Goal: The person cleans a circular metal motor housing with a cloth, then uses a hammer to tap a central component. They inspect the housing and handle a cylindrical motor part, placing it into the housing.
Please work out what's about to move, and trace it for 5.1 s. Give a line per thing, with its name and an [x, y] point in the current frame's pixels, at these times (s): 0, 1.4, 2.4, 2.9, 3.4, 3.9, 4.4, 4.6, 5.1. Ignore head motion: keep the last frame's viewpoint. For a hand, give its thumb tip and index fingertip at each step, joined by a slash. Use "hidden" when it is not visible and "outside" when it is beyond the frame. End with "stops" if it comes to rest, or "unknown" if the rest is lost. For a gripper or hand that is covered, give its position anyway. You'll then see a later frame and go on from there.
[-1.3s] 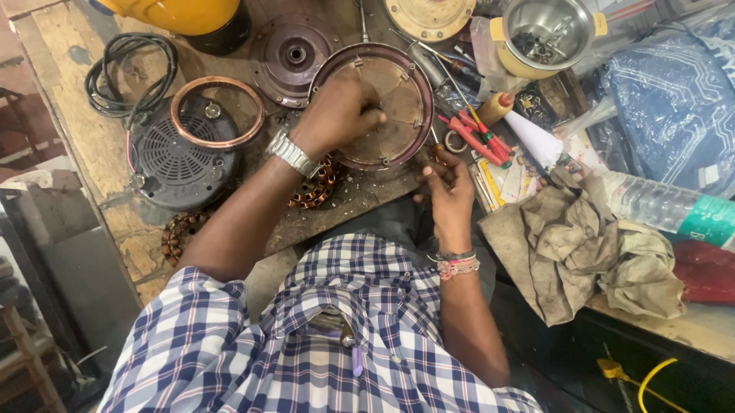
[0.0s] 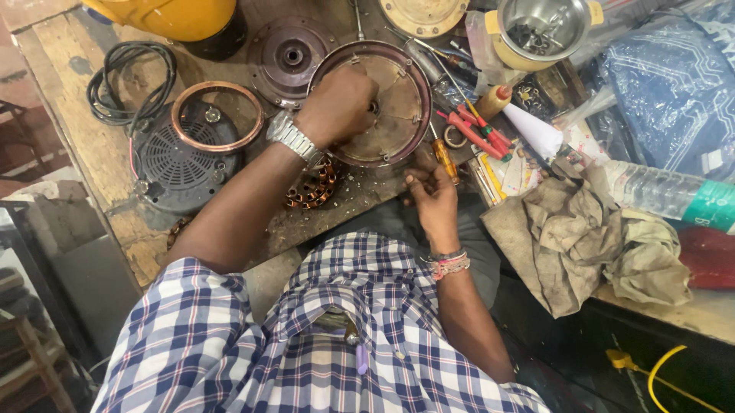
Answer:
pale green cloth: [647, 258] [647, 258] [647, 258] [647, 258] [647, 258] [659, 252] [597, 276] [538, 298] [380, 204]
left hand: [366, 114]/[364, 104] [362, 123]/[364, 102] [396, 202]/[391, 178] [403, 199]/[403, 167] [411, 212]/[412, 203] [426, 228]/[429, 213] [428, 246]/[436, 217] [439, 272]/[450, 186] [330, 170]/[337, 162]
right hand: [410, 178]/[416, 162] [398, 148]/[395, 135] [529, 293]/[572, 267] [550, 297]/[595, 293] [598, 250]/[633, 245] [642, 268]/[671, 244] unknown

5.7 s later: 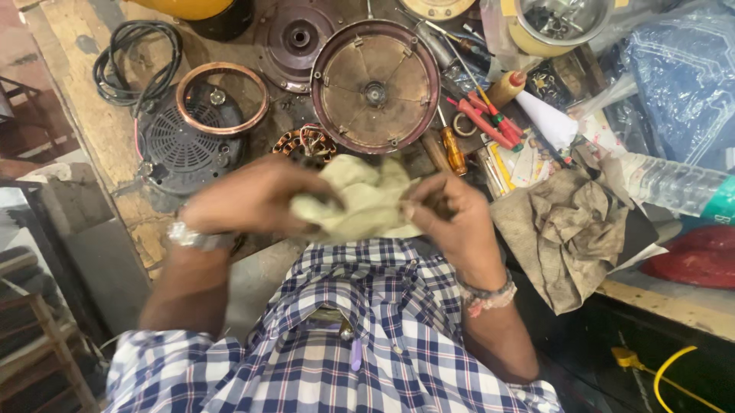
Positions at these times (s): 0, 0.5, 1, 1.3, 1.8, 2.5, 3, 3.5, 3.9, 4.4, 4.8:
pale green cloth: [362, 201] [317, 217] [334, 179] [337, 178] [330, 175] [330, 179] [330, 178] [314, 174] [311, 170] [304, 171] [301, 170]
wooden-handled hammer: [434, 153] [434, 153] hidden hidden hidden hidden hidden hidden [433, 155] [496, 128] [404, 107]
small ball bearing: [401, 168] [401, 168] [401, 168] [398, 166] [442, 151] [377, 96] [375, 96] [367, 96] stops
left hand: [318, 237]/[330, 217] [329, 200]/[328, 186] [344, 98]/[338, 90] [349, 99]/[343, 90] [336, 92]/[335, 75] [335, 101]/[339, 80] [333, 100]/[342, 76] [354, 160]/[352, 134] [358, 161]/[368, 152] stops
right hand: [400, 217]/[406, 207] [383, 194]/[384, 187] [430, 158]/[433, 149] [402, 179]/[409, 162] [430, 156]/[449, 136] [390, 102]/[373, 58] [373, 113]/[371, 56] [429, 172]/[445, 143] [417, 168]/[427, 143] [471, 170]/[503, 128] [409, 150]/[414, 111]

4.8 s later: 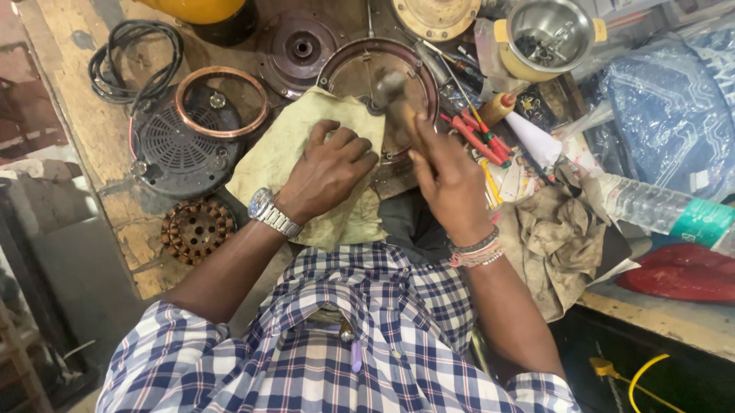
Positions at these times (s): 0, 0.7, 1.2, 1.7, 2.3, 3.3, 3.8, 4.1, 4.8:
wooden-handled hammer: [408, 118] [396, 109] [416, 110] [425, 107] [405, 106] [405, 118] [412, 111] [396, 112] [430, 99]
right hand: [415, 158]/[422, 121] [404, 143]/[415, 103] [421, 153]/[439, 114] [424, 154]/[447, 116] [413, 143]/[425, 103] [415, 158]/[428, 122] [419, 154]/[431, 120] [407, 150]/[415, 113] [425, 154]/[445, 122]

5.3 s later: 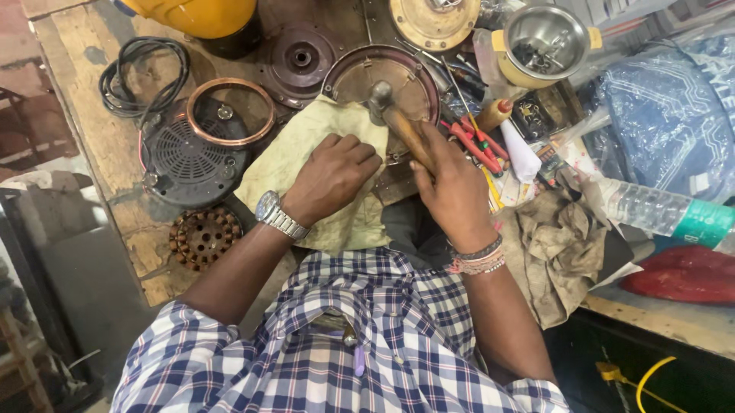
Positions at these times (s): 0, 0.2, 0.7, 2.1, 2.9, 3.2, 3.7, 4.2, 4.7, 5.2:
pale green cloth: [315, 176] [317, 176] [316, 176] [330, 193] [329, 191] [331, 188] [330, 193] stops
wooden-handled hammer: [400, 124] [405, 120] [403, 124] hidden hidden hidden hidden hidden [416, 205] [416, 205]
red-handled pliers: [474, 143] [474, 143] [474, 143] [474, 143] [474, 143] [474, 143] [474, 143] [474, 143] [474, 143] [487, 135]
left hand: [368, 175]/[371, 168] [366, 172]/[373, 163] [365, 171]/[367, 167] [363, 125]/[364, 107] [354, 120]/[361, 98] [362, 131]/[356, 100] [366, 124]/[368, 112] [366, 124]/[369, 105] [362, 123]/[365, 110] [364, 126]/[367, 111]
right hand: [413, 164]/[422, 125] [419, 159]/[429, 124] [413, 166]/[419, 133] [417, 162]/[424, 150] [414, 148]/[421, 131] [415, 147]/[422, 131] [415, 149]/[425, 128] [421, 146]/[429, 124] [474, 164]/[476, 155] [460, 135]/[465, 127]

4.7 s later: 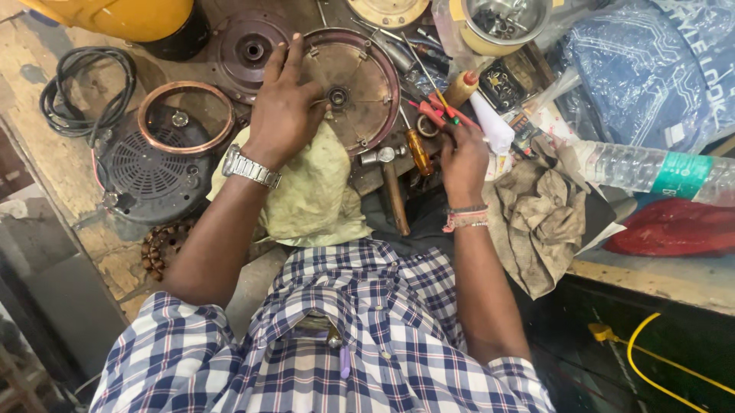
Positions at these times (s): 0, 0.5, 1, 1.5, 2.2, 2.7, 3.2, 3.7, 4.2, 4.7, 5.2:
pink-handled knife: hidden hidden [415, 101] [426, 86] [446, 59] [340, 92] [340, 93] [342, 96] [341, 98] stops
red-handled pliers: [440, 112] [450, 103] [458, 96] stops
left hand: [323, 107]/[323, 93] [325, 109]/[325, 94] [324, 110]/[325, 92] [323, 111]/[321, 96] [321, 106]/[317, 94] [320, 106]/[315, 99] [320, 106]/[316, 108] [319, 109]/[314, 107] [320, 110]/[313, 110] [321, 123]/[313, 116] [315, 113]/[308, 114]
right hand: [444, 135]/[445, 126] [427, 108]/[431, 99] [433, 103]/[429, 93] [410, 105]/[413, 101] [447, 65]/[457, 47] [349, 90]/[344, 83] [352, 93]/[346, 85] [349, 94]/[344, 93] [352, 99]/[350, 94] [352, 106]/[345, 95] [351, 104]/[344, 94]

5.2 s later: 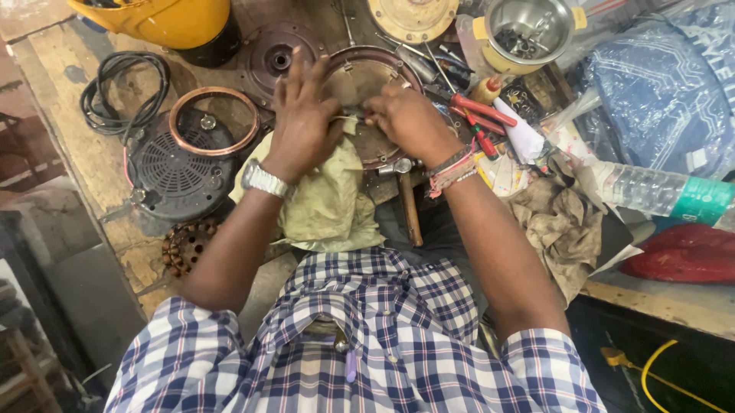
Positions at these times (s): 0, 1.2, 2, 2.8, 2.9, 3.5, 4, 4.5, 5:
pale green cloth: [320, 193] [320, 193] [331, 193] [426, 179] [514, 194] [504, 220] [490, 195] [508, 212] [580, 254]
round maroon-rimmed motor housing: [364, 108] [365, 110] [381, 106] stops
pink-handled knife: [362, 114] [365, 114] [455, 123] [452, 132] stops
dirty brown rag: [555, 229] [555, 229] [555, 229] [555, 229] [555, 229] [555, 229] [555, 229] [582, 233] [604, 235]
left hand: [339, 123]/[331, 125] [337, 126]/[330, 120] [327, 129]/[325, 116] [355, 177]/[351, 151] [397, 221]/[409, 201] [389, 269]/[415, 246] [393, 268]/[416, 246] [492, 228]/[507, 205] [515, 266]/[543, 238]
right hand: [374, 117]/[367, 106] [374, 125]/[366, 117] [460, 130]/[463, 117] [402, 241]/[411, 207] [428, 235]/[431, 209] [486, 265]/[495, 240] [497, 222]/[497, 192] [533, 247]/[529, 224] [521, 172]/[523, 156]

